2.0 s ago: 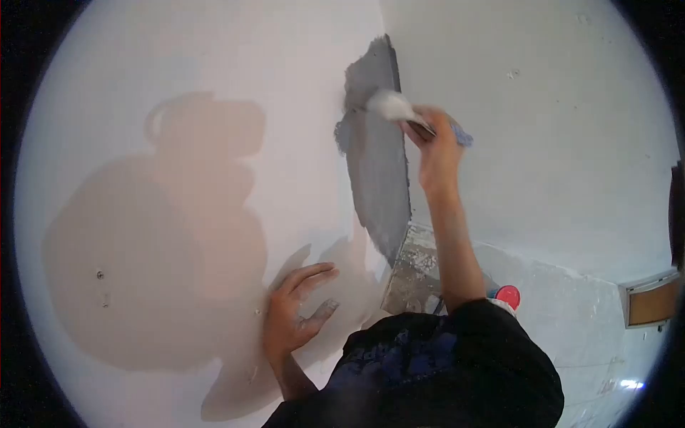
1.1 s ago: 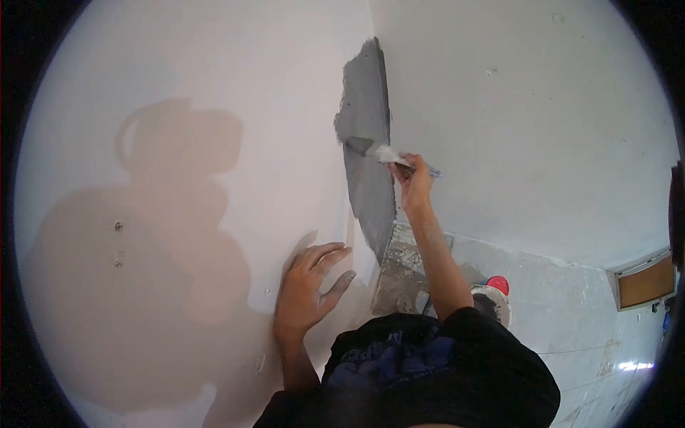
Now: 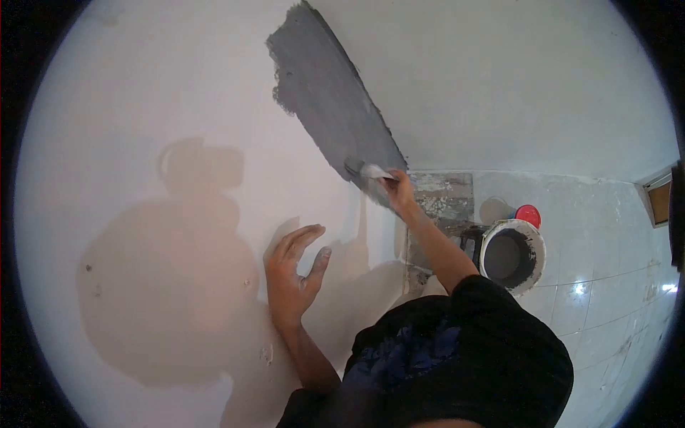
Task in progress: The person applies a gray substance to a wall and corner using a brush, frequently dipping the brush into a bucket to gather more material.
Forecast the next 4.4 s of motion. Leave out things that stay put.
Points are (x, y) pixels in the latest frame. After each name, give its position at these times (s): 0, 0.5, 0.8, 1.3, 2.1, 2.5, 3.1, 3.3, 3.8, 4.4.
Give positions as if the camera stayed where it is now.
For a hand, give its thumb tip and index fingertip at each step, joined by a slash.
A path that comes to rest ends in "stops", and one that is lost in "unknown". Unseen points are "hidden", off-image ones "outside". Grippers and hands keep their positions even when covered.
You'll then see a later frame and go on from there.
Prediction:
paintbrush with blue patterned handle: (379, 173) (347, 120) (393, 175) (514, 255) (503, 256) (515, 260) (520, 264) (521, 264) (524, 259) (490, 198)
left hand: (325, 249)/(320, 231) (326, 255)/(322, 238) (376, 253)/(372, 237) (478, 268)/(469, 256) (491, 277)/(480, 266) (494, 277)/(486, 269) (482, 276)/(477, 270) (474, 272)/(469, 263) (420, 263)/(416, 256) (392, 276)/(389, 267)
right hand: (394, 168)/(386, 168) (365, 119)/(356, 119) (406, 172)/(400, 171) (515, 265)/(513, 258) (499, 267)/(497, 259) (517, 262)/(515, 260) (522, 265)/(520, 263) (524, 266)/(523, 264) (532, 260)/(528, 257) (505, 206)/(498, 198)

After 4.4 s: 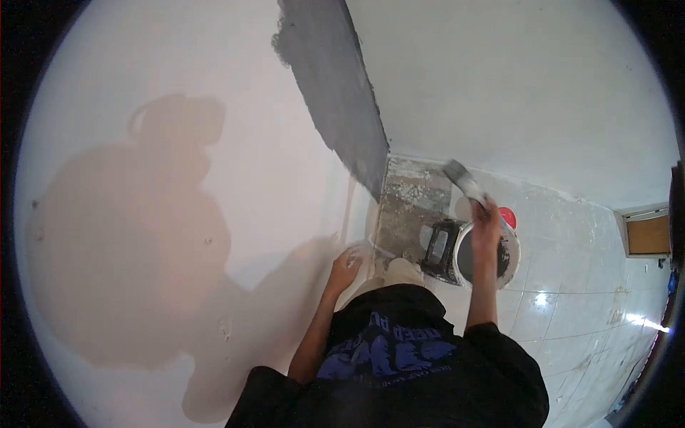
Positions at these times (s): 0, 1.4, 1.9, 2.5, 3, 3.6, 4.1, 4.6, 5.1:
paintbrush with blue patterned handle: (474, 193) (355, 114) (348, 96) (334, 62) (319, 27) (328, 38) (346, 82) (363, 41) (365, 121)
left hand: (361, 258)/(359, 248) (352, 256)/(350, 247) (349, 254)/(347, 244) (350, 250)/(347, 240) (350, 245)/(347, 234) (352, 237)/(349, 228) (350, 235)/(347, 226) (349, 229)/(346, 220) (357, 228)/(354, 220)
right hand: (488, 203)/(482, 194) (365, 108)/(355, 108) (358, 89)/(352, 91) (347, 53)/(338, 57) (335, 18)/(325, 20) (340, 26)/(328, 28) (357, 72)/(350, 77) (379, 37)/(369, 37) (376, 114)/(368, 116)

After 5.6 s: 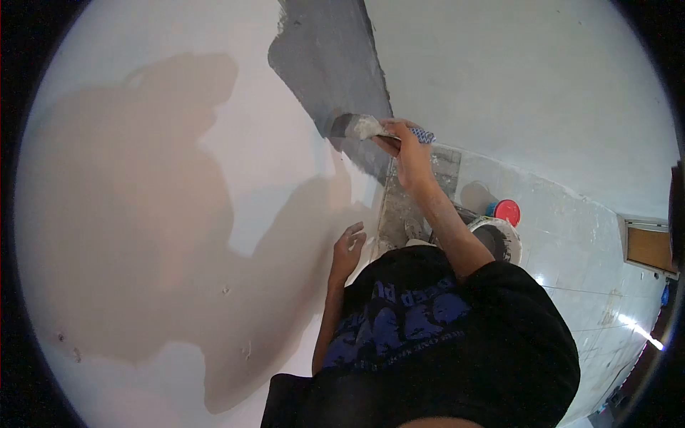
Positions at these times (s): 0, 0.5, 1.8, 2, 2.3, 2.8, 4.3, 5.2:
paintbrush with blue patterned handle: (381, 128) (379, 127) (360, 147) (360, 144) (355, 137) (363, 148) (368, 128) (361, 146)
right hand: (391, 124)/(383, 123) (391, 123)/(382, 121) (386, 154)/(361, 152) (384, 152)/(359, 148) (383, 145)/(356, 142) (389, 155)/(364, 153) (373, 132)/(370, 125) (366, 148)/(363, 144)

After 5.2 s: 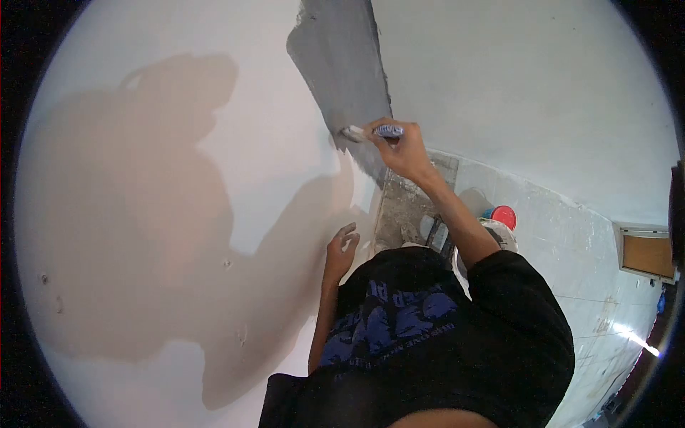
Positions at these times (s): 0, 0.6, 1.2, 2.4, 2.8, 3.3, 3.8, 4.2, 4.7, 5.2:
paintbrush with blue patterned handle: (366, 134) (365, 148) (359, 147) (365, 148) (367, 147) (365, 151) (370, 152) (361, 151) (357, 152) (350, 121)
right hand: (372, 136)/(369, 132) (373, 151)/(367, 145) (364, 150)/(361, 144) (369, 148)/(369, 146) (374, 149)/(370, 146) (368, 154)/(366, 148) (374, 156)/(372, 150) (366, 151)/(362, 146) (362, 153)/(359, 149) (353, 122)/(350, 117)

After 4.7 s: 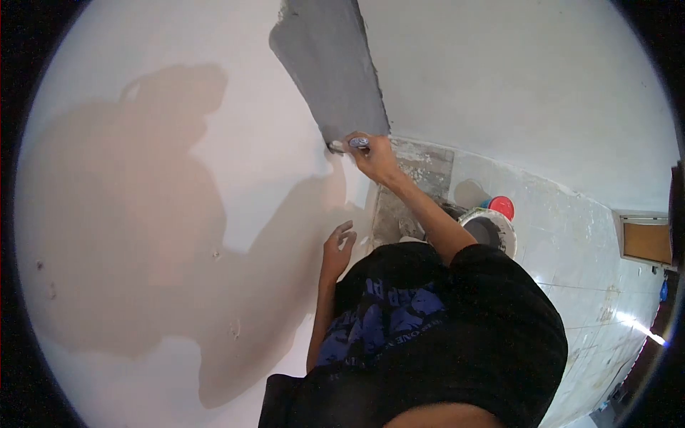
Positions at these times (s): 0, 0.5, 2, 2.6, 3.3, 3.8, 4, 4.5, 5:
paintbrush with blue patterned handle: (346, 146) (335, 114) (348, 15) (469, 257) (478, 243) (492, 252) (489, 256) stops
left hand: (353, 234)/(350, 223) (355, 233)/(352, 223) (355, 231)/(351, 219) (410, 247)/(412, 238) (428, 273)/(429, 255) (434, 268)/(436, 255) (432, 266)/(434, 253) (427, 262)/(427, 248) (405, 243)/(408, 229)
right hand: (351, 146)/(348, 142) (339, 115)/(335, 109) (344, 21)/(350, 19) (470, 258)/(469, 255) (473, 249)/(475, 239) (494, 253)/(494, 250) (491, 256)/(491, 254) (487, 258)/(488, 255) (493, 268)/(493, 262)

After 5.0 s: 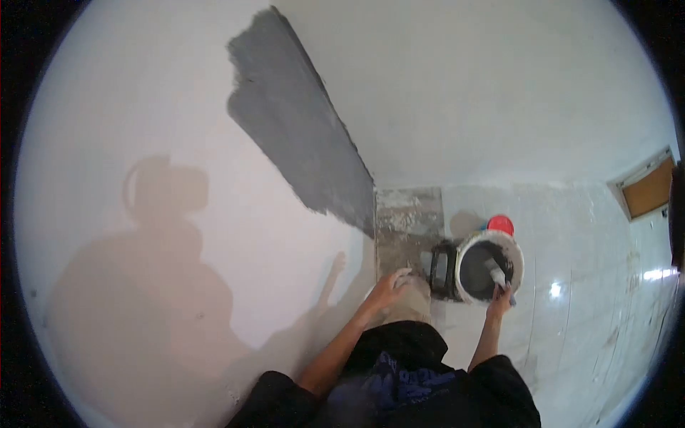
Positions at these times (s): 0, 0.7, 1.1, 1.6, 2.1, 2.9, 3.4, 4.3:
paintbrush with blue patterned handle: (500, 279) (354, 85) (298, 60) (276, 30) (305, 55) (304, 33) (290, 9) (311, 62)
left hand: (409, 285)/(409, 270) (355, 262)/(353, 250) (355, 262)/(353, 251) (352, 252)/(349, 241) (351, 253)/(348, 242) (347, 246)/(344, 237) (345, 245)/(342, 236) (356, 250)/(352, 239)
right hand: (507, 285)/(506, 279) (379, 76)/(365, 77) (315, 43)/(306, 52) (287, 15)/(279, 24) (319, 39)/(312, 49) (319, 18)/(309, 27) outside/(298, 4) (330, 49)/(320, 56)

